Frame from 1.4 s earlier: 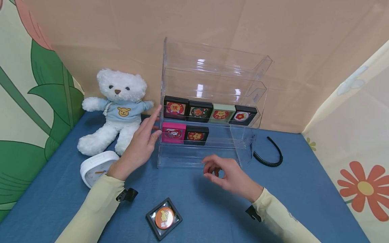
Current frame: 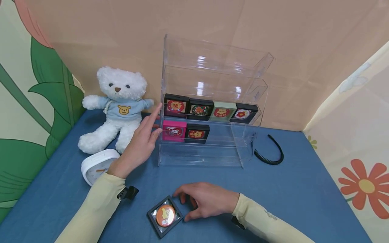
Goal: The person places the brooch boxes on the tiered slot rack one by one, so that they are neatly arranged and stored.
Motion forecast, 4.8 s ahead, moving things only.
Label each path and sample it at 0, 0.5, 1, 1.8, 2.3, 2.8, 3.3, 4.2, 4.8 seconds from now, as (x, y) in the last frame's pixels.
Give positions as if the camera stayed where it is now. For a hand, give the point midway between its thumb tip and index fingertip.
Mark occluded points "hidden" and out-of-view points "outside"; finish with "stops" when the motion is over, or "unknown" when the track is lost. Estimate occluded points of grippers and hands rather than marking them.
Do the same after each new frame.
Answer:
black brooch box with orange badge: (165, 217) (164, 217) (165, 216) (169, 219) (176, 207) (192, 180) (211, 157) (226, 136) (224, 130)
right hand: (176, 208) (170, 208) (170, 209) (174, 209) (181, 198) (199, 174) (220, 154) (235, 136) (232, 130)

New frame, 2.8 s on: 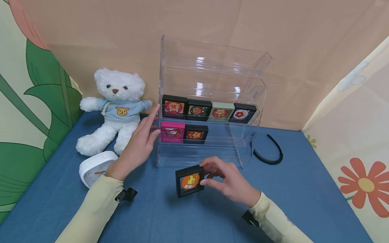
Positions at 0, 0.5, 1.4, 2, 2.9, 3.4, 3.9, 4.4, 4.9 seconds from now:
black brooch box with orange badge: (190, 181) (210, 157) (225, 136) (222, 131) (218, 133) stops
right hand: (198, 175) (219, 155) (234, 136) (230, 130) (224, 133) (223, 135) (223, 135) (224, 134) (227, 137)

